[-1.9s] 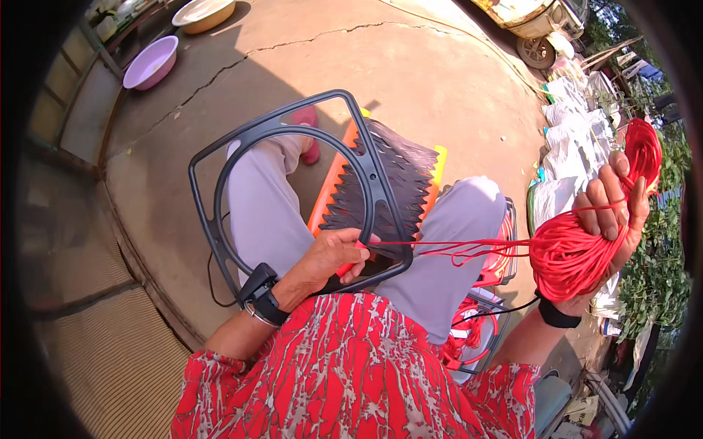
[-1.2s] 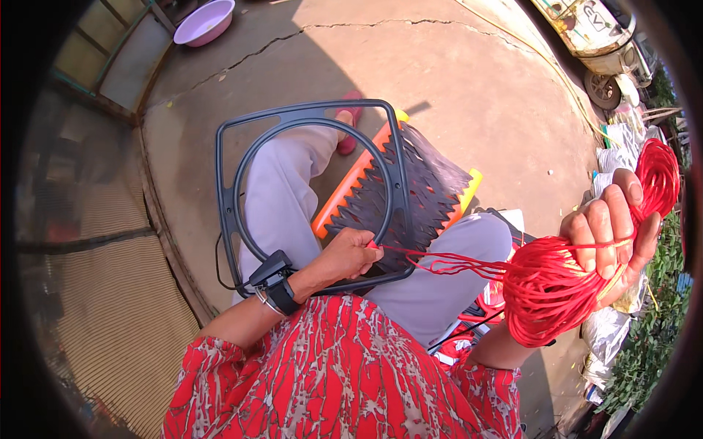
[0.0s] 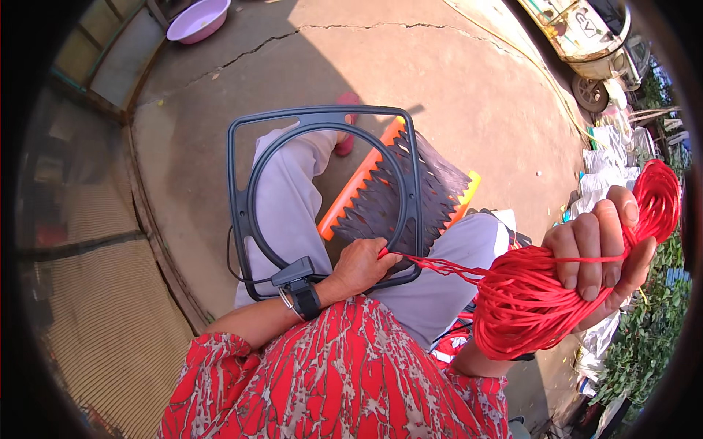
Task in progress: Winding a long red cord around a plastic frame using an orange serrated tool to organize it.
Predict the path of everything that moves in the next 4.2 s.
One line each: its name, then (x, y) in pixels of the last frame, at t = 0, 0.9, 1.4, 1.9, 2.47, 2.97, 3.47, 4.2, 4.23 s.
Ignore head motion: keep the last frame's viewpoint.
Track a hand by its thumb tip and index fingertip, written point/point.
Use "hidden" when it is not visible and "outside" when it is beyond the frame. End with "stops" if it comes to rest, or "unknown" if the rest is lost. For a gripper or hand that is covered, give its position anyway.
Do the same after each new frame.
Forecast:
black plastic frame with inner ring: (326, 203) (345, 205) (341, 200) (322, 192) (319, 188) (310, 186) (317, 182) (337, 200) (338, 200)
bundle of red cord: (571, 277) (373, 193) (380, 196) (376, 195) (383, 214) (379, 213) (529, 304) (509, 201) (499, 189)
left hand: (396, 256)/(378, 259) (404, 266)/(391, 273) (405, 253)/(396, 269) (385, 225)/(376, 243) (384, 223)/(384, 231) (382, 213)/(382, 229) (384, 210)/(384, 233) (405, 249)/(391, 255) (405, 249)/(391, 257)
right hand: (655, 236)/(636, 210) (387, 227)/(379, 218) (419, 214)/(415, 199) (385, 248)/(406, 242) (391, 243)/(398, 233) (388, 232)/(392, 200) (559, 292)/(540, 286) (581, 185)/(537, 143) (562, 176)/(521, 133)

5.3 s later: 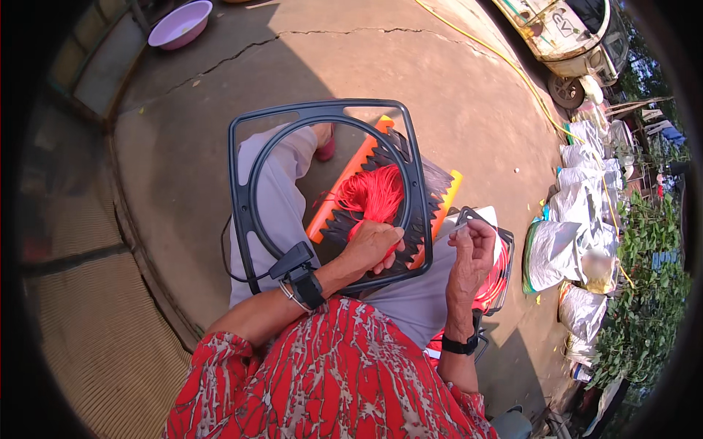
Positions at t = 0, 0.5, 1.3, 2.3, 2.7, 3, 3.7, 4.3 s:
black plastic frame with inner ring: (328, 195) (325, 188) (309, 188) (302, 198) (300, 195) (304, 195) (313, 213) (315, 212)
bundle of red cord: (371, 198) (370, 193) (400, 215) (389, 219) (383, 229) (404, 225) (412, 237) (373, 252)
left hand: (401, 231)/(399, 252) (392, 215)/(394, 238) (378, 213)/(378, 232) (371, 221)/(372, 237) (367, 218)/(369, 232) (373, 224)/(374, 242) (375, 240)/(382, 250) (375, 248)/(381, 247)
right hand: (454, 234)/(459, 222) (372, 240)/(375, 227) (396, 248)/(393, 240) (392, 251)/(381, 235) (388, 253)/(383, 235) (412, 231)/(411, 218) (416, 191)/(399, 199) (371, 237)/(389, 213)

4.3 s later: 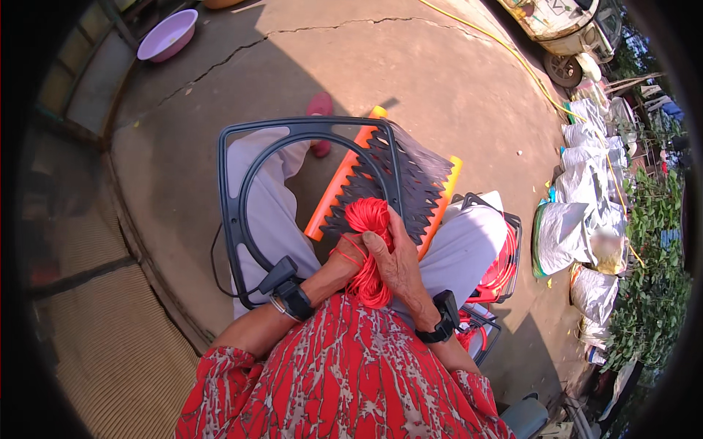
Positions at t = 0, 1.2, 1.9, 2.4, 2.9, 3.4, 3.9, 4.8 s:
black plastic frame with inner ring: (312, 211) (316, 197) (316, 207) (313, 205) (301, 198) (290, 190) (291, 187) (318, 205)
bundle of red cord: (370, 247) (505, 292) (513, 303) (535, 301) (511, 290) (499, 257) (518, 253) (510, 223)
left hand: (376, 242)/(382, 240) (377, 233)/(385, 243) (382, 247)/(382, 257) (381, 243)/(382, 255) (373, 222)/(372, 234) (353, 197)/(356, 209) (349, 194)/(353, 206) (383, 252)/(377, 265)
right hand: (369, 232)/(386, 205) (531, 279)/(525, 272) (549, 295)/(541, 286) (566, 303)/(563, 286) (538, 273)/(537, 269) (515, 251)/(519, 240) (559, 266)/(552, 246) (509, 212)/(503, 202)

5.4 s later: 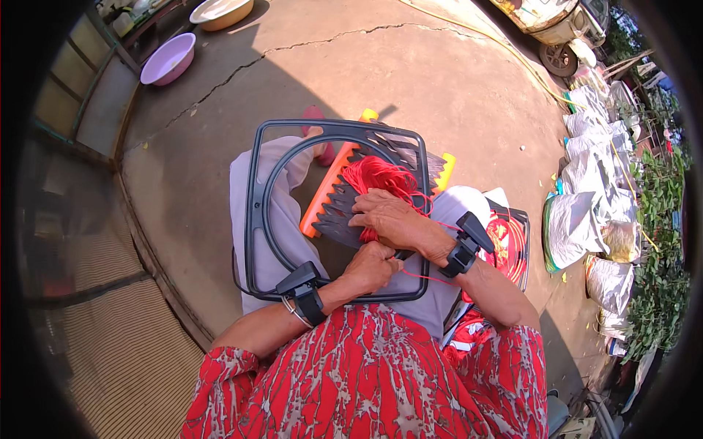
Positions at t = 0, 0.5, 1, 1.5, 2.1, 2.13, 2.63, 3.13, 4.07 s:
black plastic frame with inner ring: (336, 212) (314, 177) (312, 186) (308, 189) (296, 194) (297, 193) (294, 195) (279, 189) (297, 201)
bundle of red cord: (380, 192) (368, 188) (370, 189) (386, 216) (376, 198) (377, 199) (492, 272) (547, 344) (478, 290)
left hand: (401, 261)/(395, 269) (389, 206)/(384, 217) (380, 216)/(370, 224) (382, 210)/(379, 220) (369, 214)/(371, 218) (369, 214)/(371, 219) (363, 213)/(362, 223) (349, 190)/(348, 199) (364, 210)/(371, 219)
right hand: (370, 225)/(357, 220) (384, 242)/(395, 239) (374, 233)/(393, 236) (398, 229)/(402, 244) (368, 232)/(379, 191) (366, 231)/(375, 192) (545, 249)/(512, 265) (552, 317)/(553, 319) (479, 273)/(483, 270)

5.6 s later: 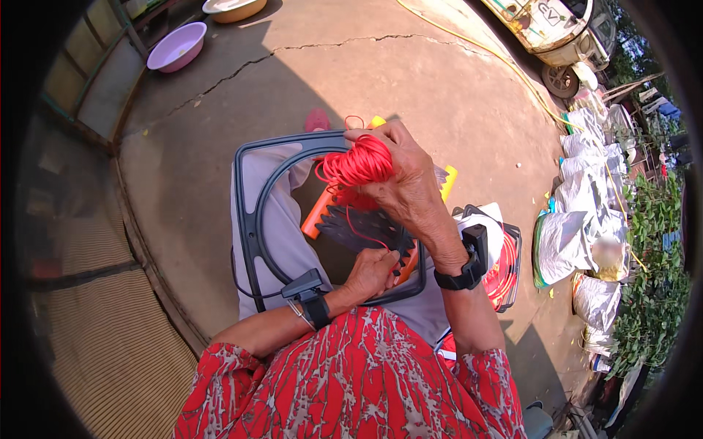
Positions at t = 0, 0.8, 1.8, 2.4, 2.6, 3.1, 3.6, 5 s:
black plastic frame with inner ring: (327, 222) (325, 227) (329, 226) (306, 214) (306, 211) (299, 213) (298, 210) (317, 210)
bundle of red cord: (356, 170) (338, 204) (359, 209) (352, 212) (357, 216) (372, 226) (371, 223) (445, 295)
left hand: (396, 251)/(395, 270) (390, 255)/(391, 275) (390, 256)/(392, 275) (370, 229)/(373, 247) (367, 226)/(371, 244) (360, 219)/(364, 231) (360, 218)/(367, 230) (370, 226)/(371, 244)
right hand: (352, 184)/(354, 136) (374, 225)/(383, 221) (380, 228)/(398, 224) (379, 256)/(392, 240) (389, 247)/(400, 241) (378, 254)/(380, 253) (379, 233)/(382, 208) (440, 293)/(446, 283)

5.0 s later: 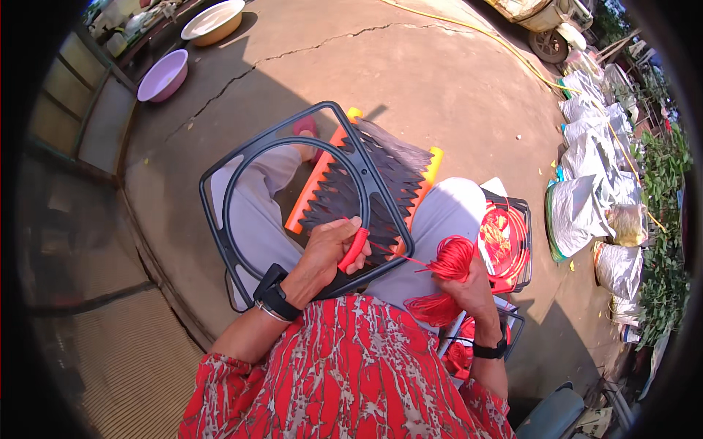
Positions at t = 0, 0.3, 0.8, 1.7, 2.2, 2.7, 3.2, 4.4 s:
black plastic frame with inner ring: (300, 209) (301, 209) (309, 215) (312, 225) (311, 227) (314, 222) (306, 214) (295, 212)
bundle of red cord: (446, 280) (524, 292) (524, 235) (298, 152) (323, 182) (312, 181) (338, 199) (355, 209)
left hand: (356, 217)/(360, 236) (361, 222)/(365, 236) (390, 250)/(380, 252) (377, 239)/(385, 259) (375, 242)/(383, 261) (383, 241)/(388, 261) (378, 228)/(387, 247) (357, 215)/(363, 231)
right hand: (441, 279)/(446, 267) (539, 273)/(540, 272) (532, 222)/(553, 192) (283, 168)/(276, 120) (357, 206)/(336, 198) (341, 205)/(322, 197) (372, 210)/(362, 203) (390, 236)/(400, 233)

